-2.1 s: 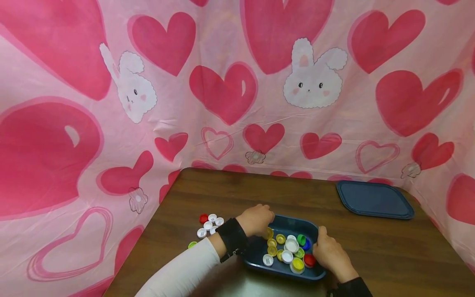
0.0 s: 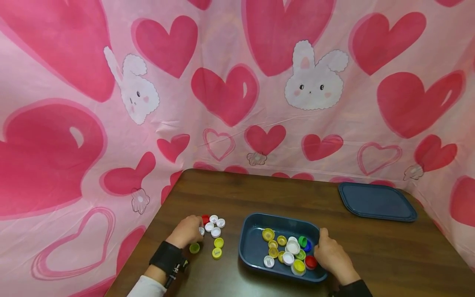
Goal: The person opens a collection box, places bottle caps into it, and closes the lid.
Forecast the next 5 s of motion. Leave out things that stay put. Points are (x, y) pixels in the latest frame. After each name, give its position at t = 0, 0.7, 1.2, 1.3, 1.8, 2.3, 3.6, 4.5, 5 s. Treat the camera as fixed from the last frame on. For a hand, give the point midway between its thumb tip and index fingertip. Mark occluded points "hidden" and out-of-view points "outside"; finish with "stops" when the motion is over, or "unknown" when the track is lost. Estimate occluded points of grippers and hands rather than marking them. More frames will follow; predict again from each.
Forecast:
white bottle cap: (201, 231) (237, 217) (265, 238) (264, 240) (261, 246) stops
red bottle cap: (206, 219) (206, 219) (206, 219) (206, 219) (206, 219) hidden (208, 218) (225, 209) (253, 218)
left hand: (197, 237) (236, 224) (262, 244) (262, 246) (261, 245) (226, 219) (204, 224) (223, 216) (252, 227)

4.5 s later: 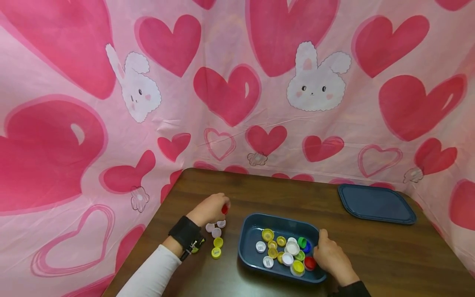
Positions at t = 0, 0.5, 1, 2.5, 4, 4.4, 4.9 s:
red bottle cap: (225, 209) (253, 218) (261, 231) (257, 236) stops
white bottle cap: (213, 218) (213, 218) (213, 218) hidden (216, 217) (238, 215) hidden
left hand: (223, 216) (252, 228) (259, 239) (219, 213) (213, 223) (237, 221) (255, 245)

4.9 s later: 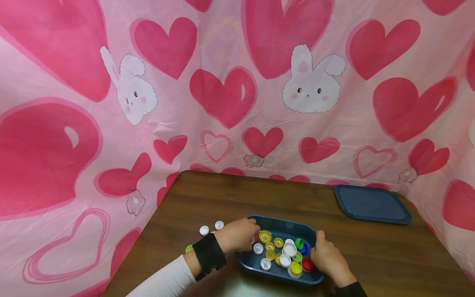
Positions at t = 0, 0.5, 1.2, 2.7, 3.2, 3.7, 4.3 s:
white bottle cap: (219, 224) (219, 224) hidden (227, 220) (253, 229) hidden hidden
left hand: (252, 247) (251, 255) (240, 217) (226, 225) (252, 238) (257, 253) (258, 265)

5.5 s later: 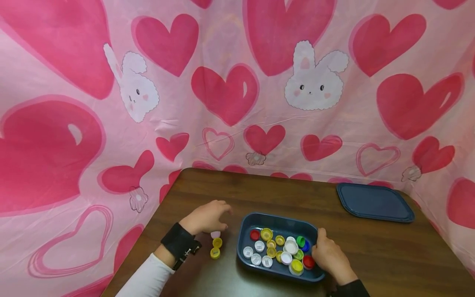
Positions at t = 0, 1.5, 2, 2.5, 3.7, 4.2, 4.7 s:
white bottle cap: hidden (206, 227) (231, 220) (254, 233) (250, 241) stops
left hand: (226, 224) (204, 231) (230, 226) (255, 241) (235, 223) (216, 227) (216, 239)

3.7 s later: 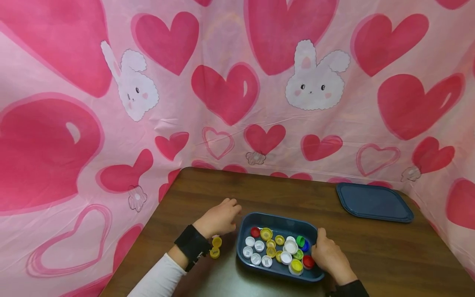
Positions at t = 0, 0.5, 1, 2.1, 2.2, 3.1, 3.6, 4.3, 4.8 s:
white bottle cap: (215, 233) (215, 233) (215, 233) (220, 221) (225, 220) (269, 235) (275, 242) (263, 250) (263, 250)
left hand: (235, 223) (215, 227) (215, 239) (221, 229) (226, 228) (269, 244) (275, 252) (262, 240) (226, 236)

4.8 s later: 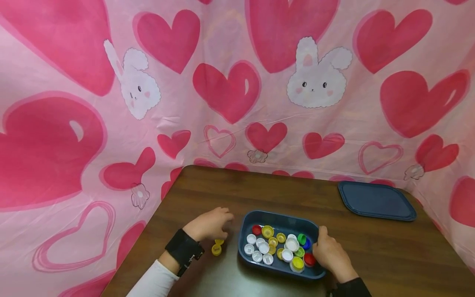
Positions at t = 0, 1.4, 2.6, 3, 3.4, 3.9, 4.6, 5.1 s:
yellow bottle cap: (219, 241) (234, 227) hidden hidden (278, 241) stops
left hand: (227, 234) (236, 235) (279, 250) (281, 248) (275, 239) (249, 226) (223, 244) (218, 254)

